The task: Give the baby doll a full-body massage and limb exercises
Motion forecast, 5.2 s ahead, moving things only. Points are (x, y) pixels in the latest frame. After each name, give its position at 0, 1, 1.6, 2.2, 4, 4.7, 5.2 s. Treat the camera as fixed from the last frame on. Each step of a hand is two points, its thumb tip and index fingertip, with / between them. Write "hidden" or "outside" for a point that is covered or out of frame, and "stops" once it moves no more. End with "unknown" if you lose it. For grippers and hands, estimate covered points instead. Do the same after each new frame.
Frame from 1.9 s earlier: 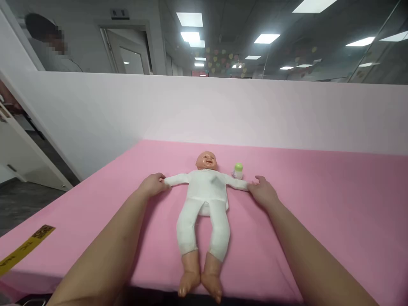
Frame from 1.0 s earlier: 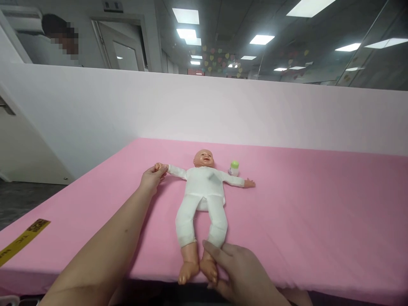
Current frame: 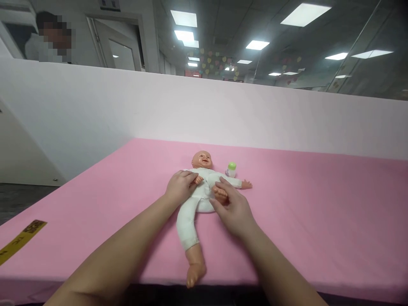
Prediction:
left hand: (199, 180)/(200, 177) (163, 164)/(165, 166) (195, 180)/(201, 176) (174, 167)/(174, 168) (172, 167)/(173, 170) (194, 180)/(195, 170) (186, 172)/(184, 169)
right hand: (213, 199)/(215, 184) (232, 260)/(223, 237) (212, 206)/(212, 188) (228, 260)/(221, 236) (235, 262)/(225, 242) (214, 207)/(214, 195) (225, 217)/(224, 200)

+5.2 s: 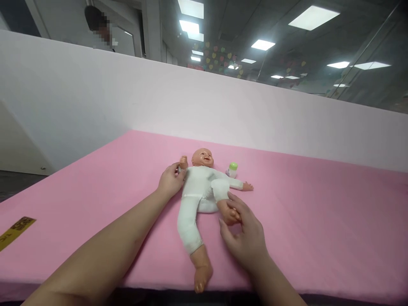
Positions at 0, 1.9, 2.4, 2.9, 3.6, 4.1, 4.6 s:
left hand: (186, 170)/(184, 166) (168, 167)/(168, 171) (180, 166)/(178, 161) (196, 179)/(201, 172) (172, 165)/(172, 167) (189, 171)/(186, 165) (192, 179)/(195, 168)
right hand: (227, 220)/(227, 202) (230, 267)/(226, 240) (234, 240)/(228, 220) (222, 202)/(217, 191) (236, 264)/(228, 244) (234, 232)/(229, 217) (225, 211)/(224, 195)

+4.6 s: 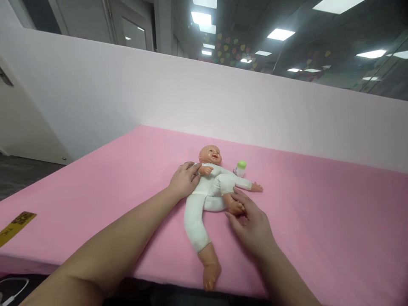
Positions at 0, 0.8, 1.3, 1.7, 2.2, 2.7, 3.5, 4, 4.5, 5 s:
left hand: (198, 176)/(201, 165) (196, 175)/(196, 165) (195, 175)/(195, 164) (194, 172)/(193, 163) (173, 161)/(167, 160) (162, 160)/(151, 153) (203, 171)/(199, 162) (201, 173)/(197, 164) unknown
right hand: (231, 212)/(230, 194) (241, 226)/(234, 206) (246, 233)/(239, 211) (246, 237)/(239, 217) (244, 258)/(239, 238) (240, 281)/(228, 265) (231, 194)/(230, 191) (233, 200)/(232, 195) (229, 176)/(220, 179) (220, 177)/(222, 176)

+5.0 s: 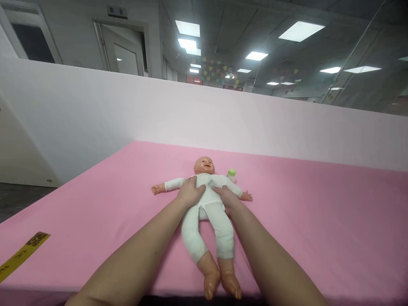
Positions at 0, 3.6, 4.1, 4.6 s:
baby doll in white bodysuit: (208, 197) (200, 197) (197, 196) (194, 197)
right hand: (212, 185)/(215, 184) (224, 196)/(226, 195) (211, 221)/(218, 226) (199, 233)/(199, 244)

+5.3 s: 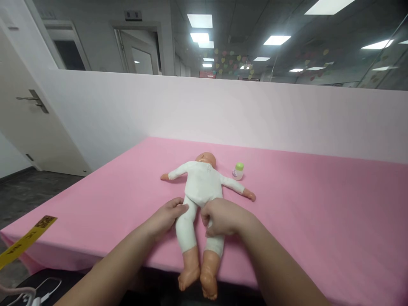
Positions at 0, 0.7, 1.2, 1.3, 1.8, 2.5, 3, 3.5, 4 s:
left hand: (190, 205)/(191, 207) (208, 207)/(204, 212) (204, 202)/(210, 199) (205, 204)/(210, 199) (204, 195)/(206, 187) (203, 196)/(207, 185) (203, 195)/(204, 188) (204, 187)/(206, 178) (203, 189)/(206, 173)
right hand: (209, 236)/(208, 230) (213, 212)/(211, 209) (209, 208)/(205, 197) (208, 210)/(204, 196) (204, 208)/(209, 188) (205, 205)/(209, 186) (205, 199)/(207, 186) (212, 188)/(211, 178) (210, 190)/(210, 174)

